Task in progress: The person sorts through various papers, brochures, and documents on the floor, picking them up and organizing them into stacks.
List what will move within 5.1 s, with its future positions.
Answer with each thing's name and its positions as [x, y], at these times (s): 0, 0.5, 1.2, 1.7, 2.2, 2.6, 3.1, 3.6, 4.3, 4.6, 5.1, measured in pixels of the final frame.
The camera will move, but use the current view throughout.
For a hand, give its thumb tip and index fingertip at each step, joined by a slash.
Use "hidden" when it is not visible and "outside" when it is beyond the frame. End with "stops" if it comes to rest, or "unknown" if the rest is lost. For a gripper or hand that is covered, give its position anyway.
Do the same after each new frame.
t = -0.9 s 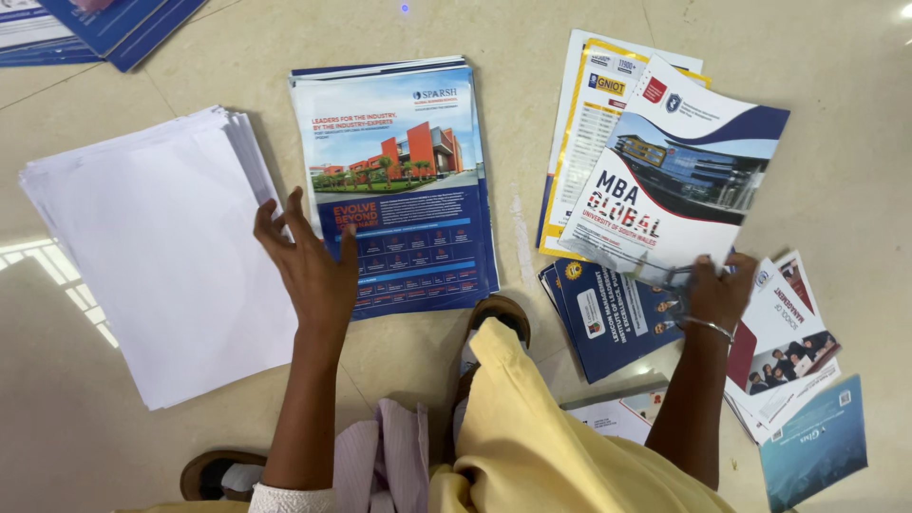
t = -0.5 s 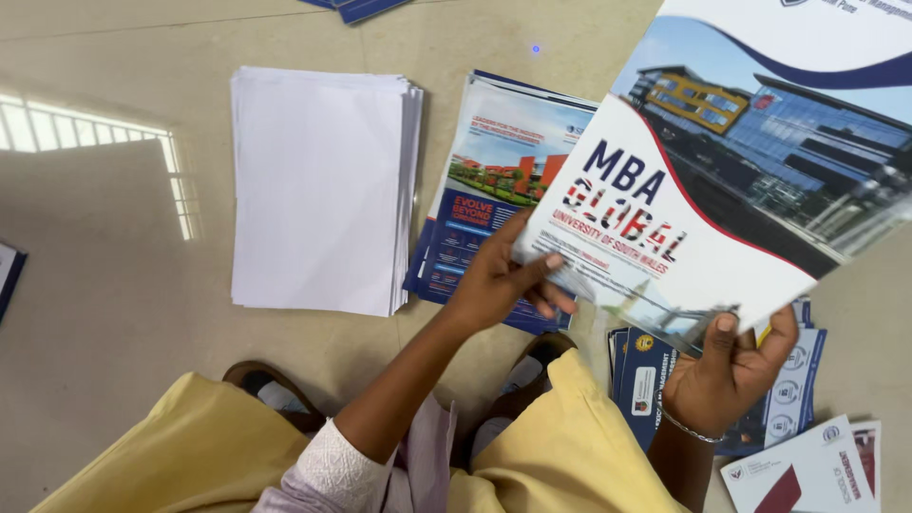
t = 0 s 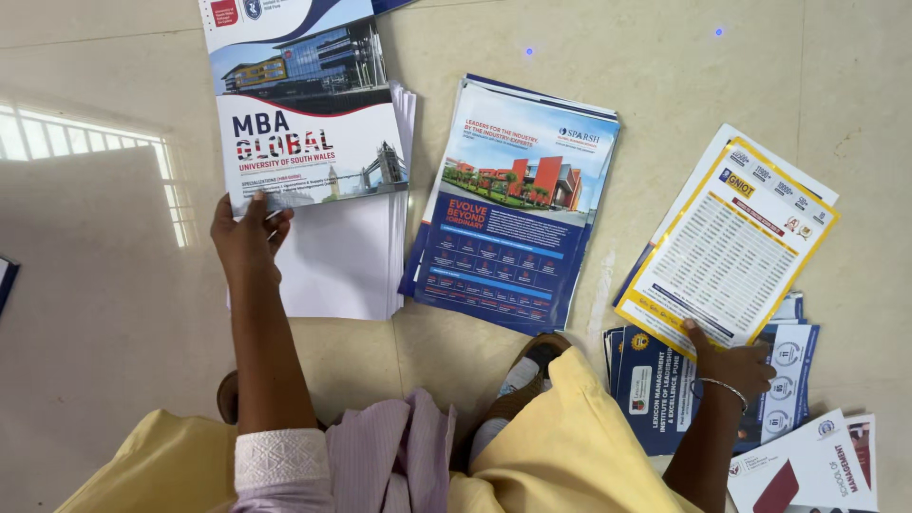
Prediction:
MBA Global brochure: [302, 88] [198, 92] [26, 97] stops
yellow-bordered GNIOT flyer: [728, 245] [743, 229] [567, 209] [639, 196] [513, 210] [531, 218] [511, 222] [526, 230] [470, 363] [497, 294] [528, 214]
white and blue infographic flyer: [690, 200] [677, 160] [477, 146] [490, 188] [472, 167] [458, 151] hidden hidden hidden [611, 180] hidden
stack of blue Sparsh flyers: [513, 207] [513, 207] [513, 207] [513, 207] [513, 207] [594, 156] [571, 164] [577, 171] [624, 360] [536, 269] [610, 175]
left hand: [260, 188]/[255, 185] [109, 221]/[107, 221] [483, 214]/[482, 191] [451, 217]/[440, 198] [462, 220]/[422, 206] [475, 223]/[461, 218] [449, 231]/[424, 206] [472, 237]/[442, 218] [496, 272]/[497, 244] [470, 225]/[479, 203] [465, 233]/[456, 212]
right hand: [693, 327]/[769, 347] [745, 325]/[770, 323] [623, 301]/[626, 286] [651, 296]/[651, 287] [552, 247]/[589, 232] [552, 244]/[571, 245] [542, 249]/[561, 242] [534, 247]/[548, 241] [667, 319]/[649, 273] [647, 245]/[635, 227] [582, 237]/[582, 228]

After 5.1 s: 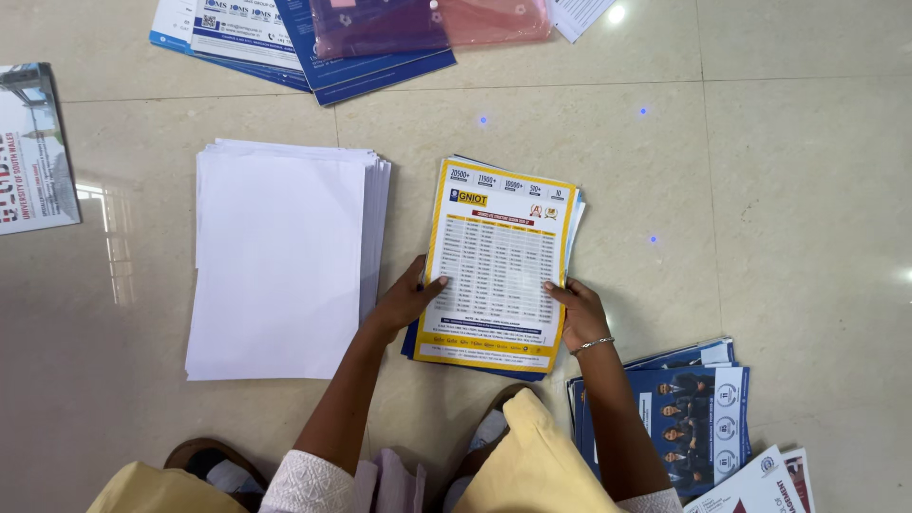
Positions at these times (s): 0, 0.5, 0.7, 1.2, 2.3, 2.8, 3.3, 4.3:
yellow-bordered GNIOT flyer: [497, 266] [493, 248] [502, 248] [480, 259] stops
stack of blue Sparsh flyers: [573, 235] [569, 209] [577, 212] [512, 184] stops
dark navy booklet: hidden hidden hidden outside outside outside [661, 172] [669, 228]
white printed admission forms: [580, 16] [580, 16] [580, 16] [580, 16] outside [557, 13] [604, 172] [524, 296]
pink transparent plastic bag: [432, 24] [432, 24] [432, 24] [432, 24] [432, 24] outside [399, 119] [399, 119]
left hand: [448, 282]/[437, 263] [450, 287]/[426, 266] [450, 294]/[431, 270] [463, 241]/[459, 202] [455, 261]/[452, 222] [456, 255]/[450, 216] [473, 265]/[464, 230] [482, 306]/[470, 286]
right hand: [548, 288]/[547, 280] [530, 311]/[539, 289] [523, 319]/[545, 295] [551, 217]/[585, 182] [532, 14]/outside [553, 57]/[549, 43] [638, 245]/[638, 216] [558, 323]/[590, 305]

